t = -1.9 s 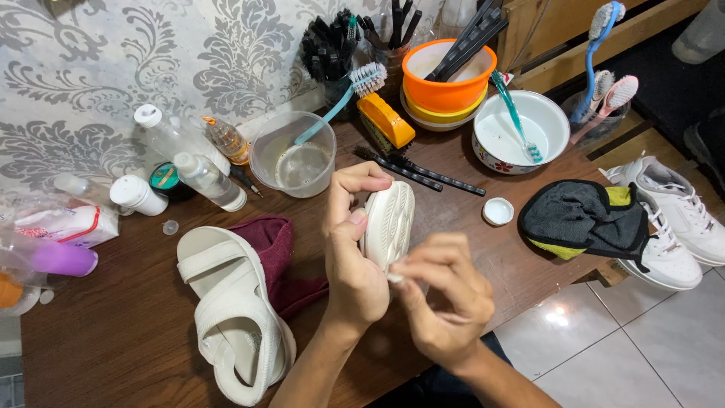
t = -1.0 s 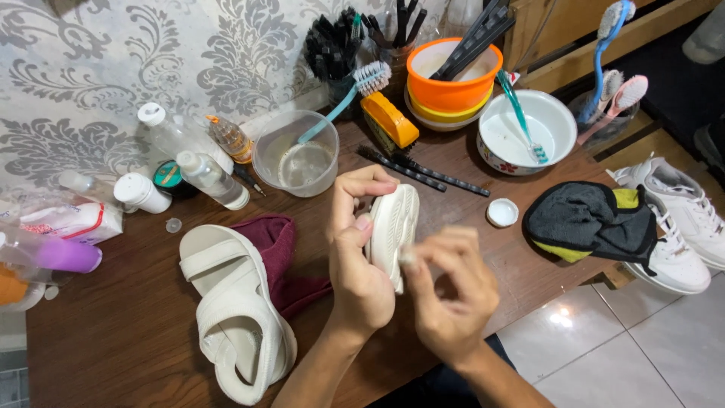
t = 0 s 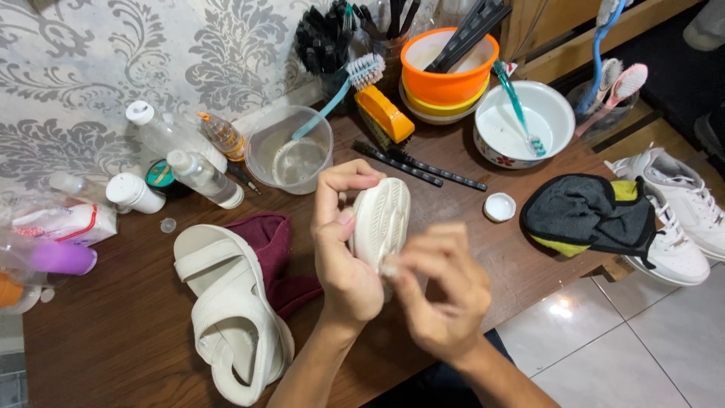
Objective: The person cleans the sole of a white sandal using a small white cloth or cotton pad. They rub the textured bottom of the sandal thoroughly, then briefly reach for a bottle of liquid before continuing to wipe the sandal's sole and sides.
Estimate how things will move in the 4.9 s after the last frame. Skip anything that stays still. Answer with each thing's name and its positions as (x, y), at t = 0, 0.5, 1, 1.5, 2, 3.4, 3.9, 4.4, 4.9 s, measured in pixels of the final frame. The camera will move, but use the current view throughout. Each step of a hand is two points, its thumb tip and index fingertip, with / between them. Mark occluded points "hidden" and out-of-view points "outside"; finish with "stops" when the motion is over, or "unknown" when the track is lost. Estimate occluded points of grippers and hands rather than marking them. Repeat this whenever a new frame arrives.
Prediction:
white sandal with textured sole: (379, 227) (375, 228) (365, 222) (374, 222) (371, 223) (376, 232) stops
small white cotton pad: (389, 270) (389, 248) (378, 268) (389, 263) (386, 268) (391, 241) (403, 206) (404, 202) (415, 199)
left hand: (348, 219)/(375, 190) (342, 215)/(369, 190) (327, 204)/(356, 182) (338, 205)/(367, 181) (336, 206)/(365, 182) (343, 211)/(377, 189) (348, 215)/(382, 188) stops
right hand: (395, 270)/(390, 260) (390, 251)/(391, 242) (390, 268)/(383, 255) (394, 266)/(390, 258) (391, 271)/(388, 262) (391, 242)/(394, 240) (404, 209)/(404, 210) (405, 202)/(407, 203) (417, 195)/(417, 194)

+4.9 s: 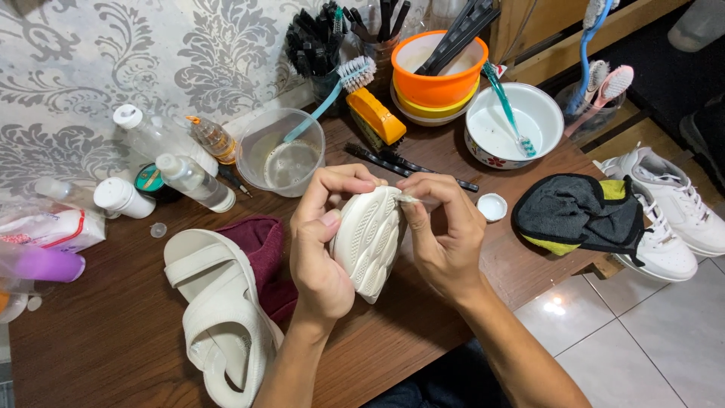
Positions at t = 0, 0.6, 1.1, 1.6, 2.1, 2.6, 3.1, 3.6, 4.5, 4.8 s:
white sandal with textured sole: (368, 238) (372, 239) (384, 243) (377, 240) (361, 234) (354, 228) (357, 228) (354, 225) (359, 230) (358, 235)
small white cotton pad: (406, 199) (402, 214) (424, 185) (410, 208) (384, 235) (365, 264) (377, 239) (361, 271) (384, 234) (384, 218)
left hand: (335, 218)/(374, 192) (339, 214)/(379, 193) (355, 220)/(397, 198) (347, 212)/(387, 189) (326, 203)/(364, 182) (319, 210)/(352, 185) (323, 208)/(354, 185) (314, 204)/(346, 180) (324, 203)/(360, 176) (322, 208)/(359, 181)
right hand: (407, 196)/(407, 195) (406, 215)/(409, 212) (432, 184)/(434, 183) (417, 210)/(419, 205) (388, 232)/(389, 228) (376, 266)/(371, 253) (382, 239)/(384, 229) (366, 270)/(365, 261) (387, 230)/(392, 226) (387, 213)/(393, 215)

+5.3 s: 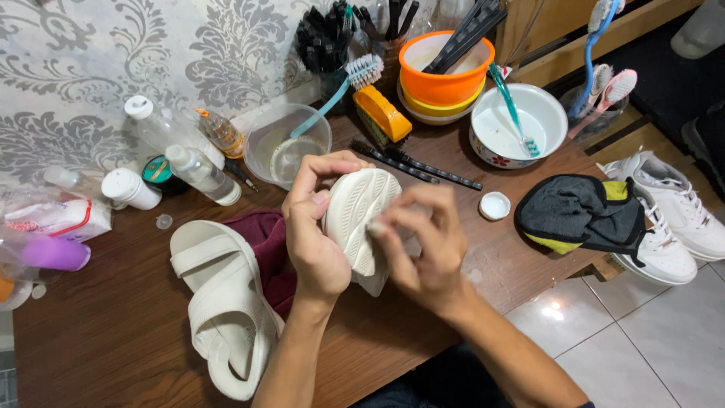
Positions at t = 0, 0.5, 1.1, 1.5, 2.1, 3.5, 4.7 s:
small white cotton pad: (375, 227) (397, 205) (407, 181) (421, 182) (408, 196) (394, 209) (407, 188)
right hand: (378, 224)/(383, 222) (403, 204)/(404, 200) (412, 183)/(417, 181) (425, 184)/(427, 181) (410, 202)/(414, 200) (403, 209)/(402, 206) (411, 192)/(411, 190)

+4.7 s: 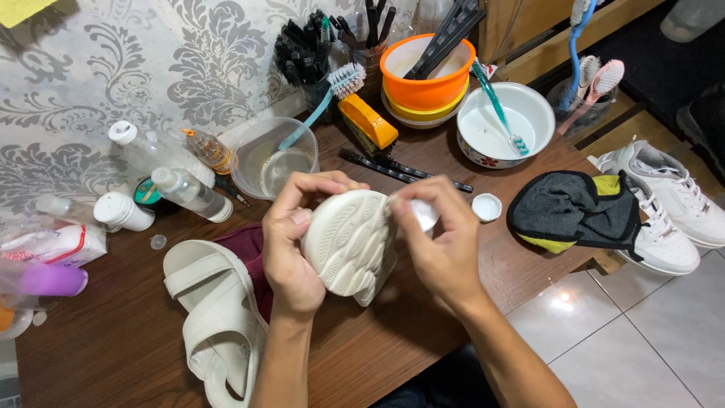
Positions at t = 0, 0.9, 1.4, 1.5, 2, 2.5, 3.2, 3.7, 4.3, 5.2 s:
white sandal with textured sole: (350, 243) (349, 241) (349, 242) (349, 244) (347, 240) (348, 237) (351, 231) (355, 234) (348, 232) (344, 229)
small white cotton pad: (392, 199) (384, 212) (389, 198) (387, 206) (382, 195) (380, 211) (354, 264) (370, 257) (360, 281) (347, 282)
left hand: (306, 214)/(344, 194) (308, 215)/(345, 191) (309, 217)/(347, 191) (309, 217)/(346, 193) (307, 213)/(344, 189) (309, 207)/(345, 184) (314, 206)/(347, 184) (315, 209)/(347, 185) (316, 209)/(337, 185) (301, 214)/(324, 189)
right hand: (395, 203)/(396, 201) (385, 217)/(385, 211) (391, 203)/(389, 201) (391, 212)/(390, 208) (386, 193)/(385, 191) (383, 208)/(385, 204) (360, 254)/(358, 259) (373, 252)/(371, 251) (363, 284)/(360, 276) (357, 285)/(358, 271)

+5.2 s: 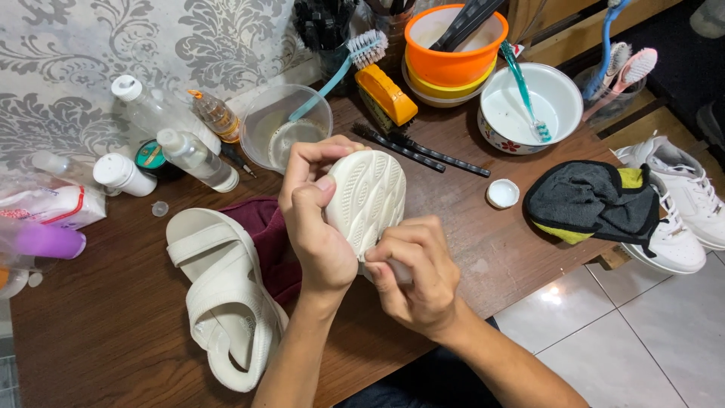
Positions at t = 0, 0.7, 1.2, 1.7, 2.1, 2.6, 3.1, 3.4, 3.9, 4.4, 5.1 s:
small white cotton pad: (365, 260) (386, 232) (382, 219) (389, 212) (386, 219) (382, 224) (388, 206) (381, 229) (384, 230) (387, 246) (387, 240)
left hand: (322, 184)/(347, 161) (335, 194)/(356, 164) (324, 189)/(346, 163) (331, 193)/(349, 166) (336, 191)/(355, 164) (329, 191)/(350, 164) (333, 189)/(348, 164) (328, 191)/(348, 165) (330, 191)/(351, 163) (316, 186)/(352, 158) (325, 182)/(352, 152)
right hand: (376, 263)/(375, 250) (390, 236)/(391, 233) (388, 223)/(392, 216) (393, 218)/(398, 204) (395, 219)/(391, 216) (386, 223)/(387, 218) (393, 208)/(394, 198) (386, 233)/(383, 225) (389, 234)/(388, 227) (391, 250)/(390, 241) (395, 236)/(390, 237)

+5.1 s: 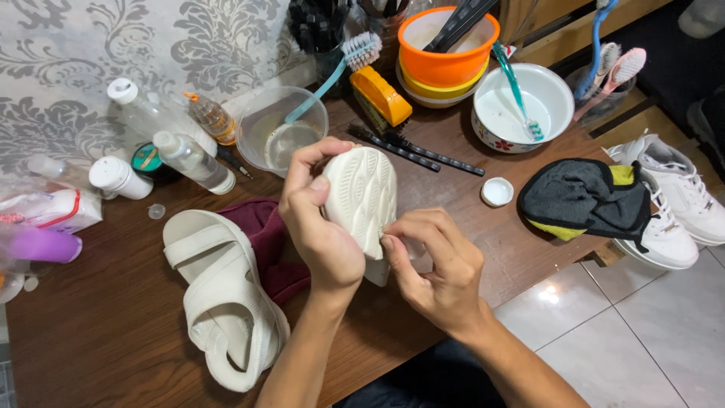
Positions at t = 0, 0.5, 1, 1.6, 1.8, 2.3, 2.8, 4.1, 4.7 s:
white sandal with textured sole: (360, 205) (349, 212) (336, 237) (285, 264) (293, 262) (319, 271) (328, 275) (330, 282) (323, 275)
small white cotton pad: (383, 236) (396, 239) (406, 188) (149, 129) (161, 140) (173, 139) (150, 134) hidden hidden
small clear bottle of liquid: (195, 162) (195, 162) (195, 162) (195, 162) (195, 162) (194, 167) (178, 161) (174, 172) (190, 161)
left hand: (320, 179)/(346, 150) (298, 192)/(329, 159) (301, 236)/(329, 191) (278, 270)/(316, 229) (295, 267)/(330, 229) (339, 284)/(356, 245) (352, 285)/(373, 249) (356, 292)/(374, 246) (352, 288)/(354, 240)
right hand: (390, 232)/(385, 233) (405, 240)/(401, 239) (416, 195)/(405, 190) (156, 129)/(145, 126) (166, 147)/(155, 139) (198, 185)/(165, 136) (186, 172)/(144, 132) (171, 130)/(180, 137) (190, 173)/(162, 128)

